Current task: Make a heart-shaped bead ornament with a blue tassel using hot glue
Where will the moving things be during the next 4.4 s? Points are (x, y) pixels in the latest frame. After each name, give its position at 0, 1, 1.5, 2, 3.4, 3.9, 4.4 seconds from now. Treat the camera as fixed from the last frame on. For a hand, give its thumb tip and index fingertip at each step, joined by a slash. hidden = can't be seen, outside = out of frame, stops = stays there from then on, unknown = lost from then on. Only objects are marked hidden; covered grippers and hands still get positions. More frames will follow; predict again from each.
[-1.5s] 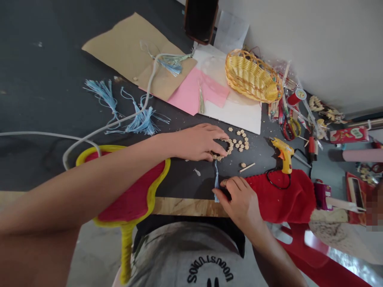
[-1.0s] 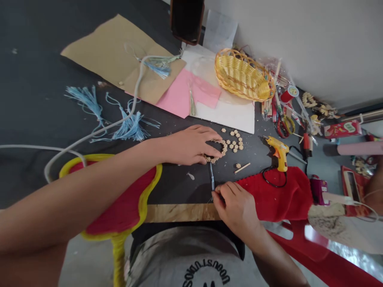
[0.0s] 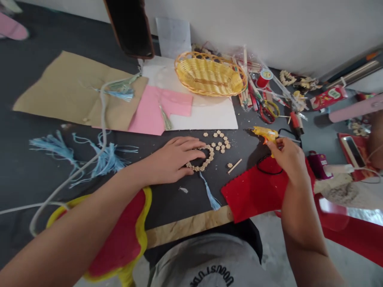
blue tassel: (212, 199) (212, 199) (212, 199) (212, 199) (212, 199) (209, 189) (208, 189)
yellow hot glue gun: (269, 137) (238, 177) (235, 179) (233, 179) (270, 149) stops
left hand: (193, 169)/(203, 160) (191, 171)/(194, 170) (191, 171)/(195, 170) (192, 171)/(195, 169) (193, 170)/(209, 156) (193, 169)/(210, 161) (194, 169)/(211, 162)
right hand: (267, 143)/(273, 143) (232, 190)/(226, 182) (229, 190)/(226, 187) (227, 190)/(225, 187) (221, 195)/(228, 190) (215, 194)/(216, 199) (215, 195)/(216, 199)

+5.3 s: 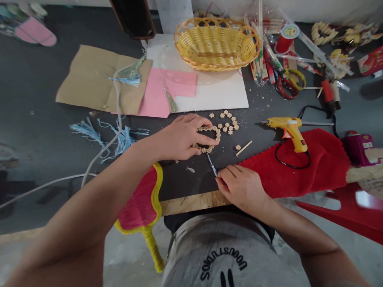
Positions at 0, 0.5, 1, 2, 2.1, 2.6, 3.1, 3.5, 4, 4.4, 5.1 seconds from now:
blue tassel: (214, 171) (212, 162) (212, 162) hidden hidden (215, 164) (214, 164) (214, 164) (215, 170) (222, 178) (222, 178)
short wooden stick: (244, 148) (244, 148) (244, 148) (244, 148) (244, 148) (244, 148) (244, 148) (244, 148) (244, 148) (243, 149) (218, 157)
right hand: (220, 177)/(222, 181) (220, 179)/(212, 166) (220, 177)/(212, 165) (216, 169)/(209, 154) (216, 169)/(208, 154) (220, 177)/(212, 165) (220, 176)/(212, 166) (219, 176)/(212, 165) (216, 182)/(213, 171) (247, 154)/(242, 155) (226, 165)/(218, 162)

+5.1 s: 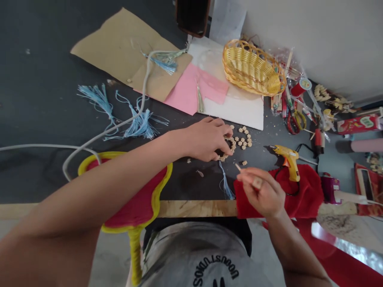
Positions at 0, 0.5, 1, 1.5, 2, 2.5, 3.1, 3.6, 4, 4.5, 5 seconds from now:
short wooden stick: (239, 169) (222, 166) (222, 166) (219, 169) (263, 179) (274, 156) stops
left hand: (217, 156)/(230, 156) (217, 157)/(230, 156) (217, 156)/(229, 156) (217, 156)/(229, 156) (217, 155)/(229, 155) (219, 157)/(235, 142) (219, 154)/(237, 136) (221, 157)/(236, 139) (220, 140)/(221, 131) (221, 138)/(217, 139) (214, 144)/(212, 138)
right hand: (244, 178)/(240, 174) (224, 182)/(219, 181) (221, 186)/(216, 186) (220, 188)/(217, 191) (268, 178)/(266, 170) (254, 161)/(248, 155) (229, 160)/(223, 160) (231, 162)/(225, 156) (251, 167)/(247, 164) (256, 150)/(252, 144) (232, 139)/(231, 132)

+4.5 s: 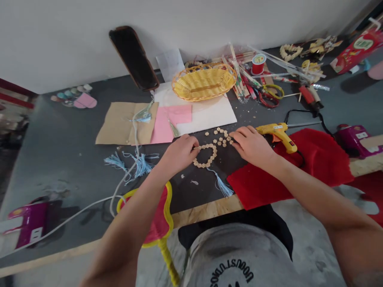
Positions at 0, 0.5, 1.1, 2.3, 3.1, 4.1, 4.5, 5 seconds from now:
heart-shaped wooden bead ring: (205, 155) (198, 160) (204, 156) (213, 156) (212, 155) (208, 153) (206, 154) (205, 151)
blue tassel: (223, 187) (223, 187) (222, 187) (219, 194) (225, 193) (225, 193) (227, 193) (223, 189)
bunch of loose wooden flower beads: (224, 138) (227, 135) (232, 132) stops
left hand: (197, 147)/(198, 149) (191, 155)/(191, 151) (202, 150)/(201, 147) (221, 223)/(224, 213) (194, 171)/(198, 159) (205, 168)/(202, 131) (204, 165)/(199, 130) (204, 164)/(197, 129)
right hand: (234, 143)/(231, 138) (211, 142)/(209, 137) (214, 152)/(209, 142) (222, 148)/(219, 143) (236, 168)/(238, 171) (219, 154)/(216, 153) (204, 154)/(205, 154) (252, 141)/(253, 151)

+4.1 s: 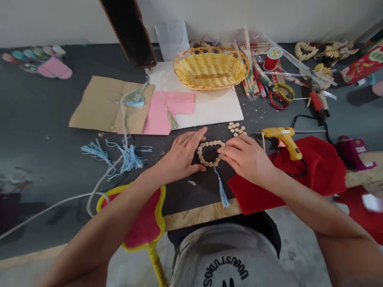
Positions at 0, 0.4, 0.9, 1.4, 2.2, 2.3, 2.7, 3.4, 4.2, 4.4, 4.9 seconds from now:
heart-shaped wooden bead ring: (211, 153) (208, 153) (208, 151) (216, 152) (213, 156) (215, 157) (219, 148) (217, 140) stops
blue tassel: (223, 195) (225, 195) (222, 191) (223, 188) (221, 187) (221, 187) (221, 187) (217, 177) stops
left hand: (205, 168)/(208, 128) (204, 165)/(204, 126) (205, 163)/(203, 124) (210, 171)/(198, 123) (207, 173)/(197, 128) (208, 174)/(200, 129) (211, 166)/(199, 125) (214, 156)/(212, 154) (215, 161)/(214, 153) (216, 159)/(215, 155) (215, 159)/(214, 159)
right hand: (224, 155)/(219, 153) (206, 152)/(206, 153) (263, 146)/(263, 156) (224, 174)/(223, 168) (244, 152)/(237, 152) (234, 158)/(228, 154) (225, 155)/(224, 158) (218, 154)/(218, 157) stops

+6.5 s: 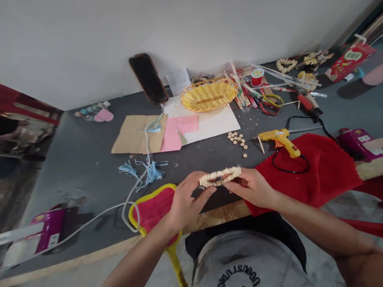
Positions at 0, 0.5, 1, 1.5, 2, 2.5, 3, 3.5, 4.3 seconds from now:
heart-shaped wooden bead ring: (220, 177) (216, 170) (216, 167) (216, 167) (216, 159) (211, 161) (211, 160) (216, 161) (211, 157)
blue tassel: hidden (219, 175) (219, 176) (220, 176) (219, 196) (209, 204) (224, 200) (224, 199) (225, 192)
left hand: (212, 187)/(213, 181) (217, 183)/(212, 173) (217, 181)/(212, 171) (218, 179)/(214, 169) (221, 193)/(221, 176) (220, 219)/(224, 210) (222, 205)/(229, 191) (208, 168)/(212, 163) (206, 151)/(207, 150)
right hand: (226, 185)/(223, 184) (220, 183)/(223, 185) (223, 171)/(223, 174) (224, 170)/(224, 175) (224, 163)/(224, 167) (216, 166)/(221, 171) (242, 164)/(238, 165) (248, 161)/(241, 159) (233, 167)/(229, 159)

